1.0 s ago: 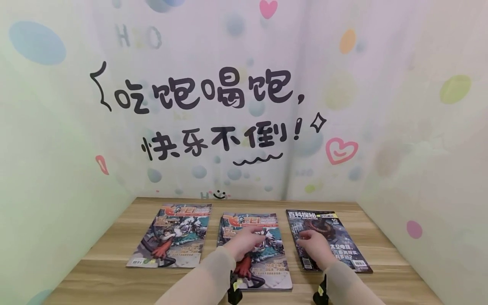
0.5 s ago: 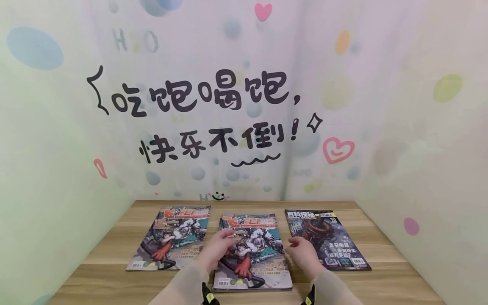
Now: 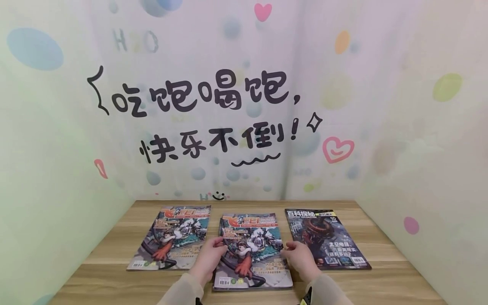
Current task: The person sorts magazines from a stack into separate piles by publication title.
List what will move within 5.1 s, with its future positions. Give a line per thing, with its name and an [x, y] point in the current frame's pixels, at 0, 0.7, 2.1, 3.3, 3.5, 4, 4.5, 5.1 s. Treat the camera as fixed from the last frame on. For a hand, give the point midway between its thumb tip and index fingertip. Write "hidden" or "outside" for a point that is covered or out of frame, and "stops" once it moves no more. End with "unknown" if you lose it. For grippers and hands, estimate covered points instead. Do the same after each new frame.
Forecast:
left hand: [224, 241] [222, 250] [220, 254] [224, 250] [225, 251] [222, 249] stops

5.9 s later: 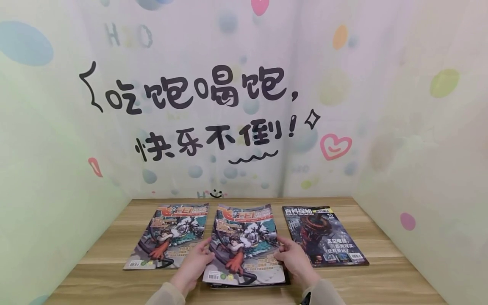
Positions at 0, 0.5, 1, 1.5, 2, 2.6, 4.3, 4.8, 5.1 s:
colorful comic magazine with orange title: [244, 242] [234, 243] [221, 243] [205, 245] [188, 247] [172, 249] [162, 254] stops
left hand: [212, 245] [201, 245] [187, 247] [171, 249] [156, 252] [140, 254] [130, 257] unknown
right hand: [275, 245] [265, 244] [252, 245] [237, 246] [222, 247] [206, 247] [186, 253] stops

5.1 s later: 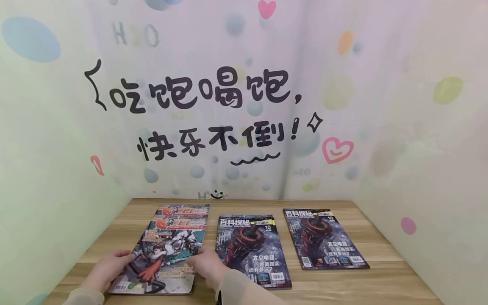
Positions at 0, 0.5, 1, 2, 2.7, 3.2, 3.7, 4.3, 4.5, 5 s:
right hand: [191, 256] [202, 248] [220, 241] [253, 235] [275, 237] [279, 241] [280, 244] stops

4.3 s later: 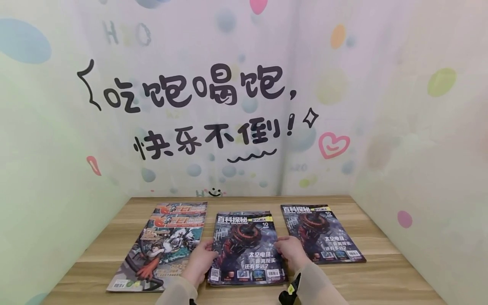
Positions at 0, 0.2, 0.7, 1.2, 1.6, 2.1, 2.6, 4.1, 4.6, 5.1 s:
dark blue science magazine: [246, 247] [246, 246] [246, 244] [246, 243] [245, 244] [245, 247] [247, 246] [269, 244] [284, 244] [301, 244]
left hand: [214, 246] [214, 244] [213, 245] [213, 245] [213, 243] [215, 248] [214, 250] [238, 248] [253, 247] [270, 246]
right hand: [276, 241] [275, 241] [275, 242] [274, 241] [273, 242] [273, 242] [274, 244] [297, 242] [312, 241] [328, 241]

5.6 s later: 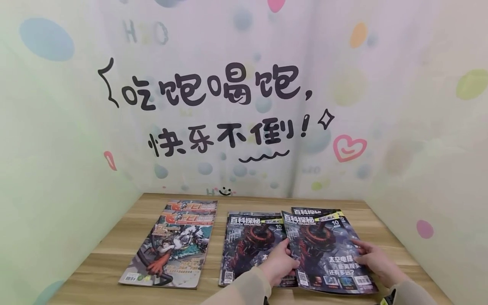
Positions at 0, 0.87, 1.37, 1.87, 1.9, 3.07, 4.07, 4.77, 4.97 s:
dark blue science magazine: [325, 250] [334, 250] stops
left hand: [293, 250] [304, 250] [310, 256] [311, 259] [311, 259] [291, 246] [260, 236] [242, 238] [237, 239]
right hand: [352, 249] [362, 249] [362, 251] [362, 254] [362, 254] [342, 243] [298, 240] [289, 241] [286, 243]

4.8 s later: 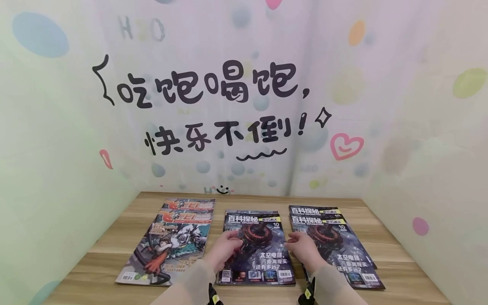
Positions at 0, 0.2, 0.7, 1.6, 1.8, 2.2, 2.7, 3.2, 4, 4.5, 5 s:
left hand: [239, 236] [235, 237] [229, 242] [225, 245] stops

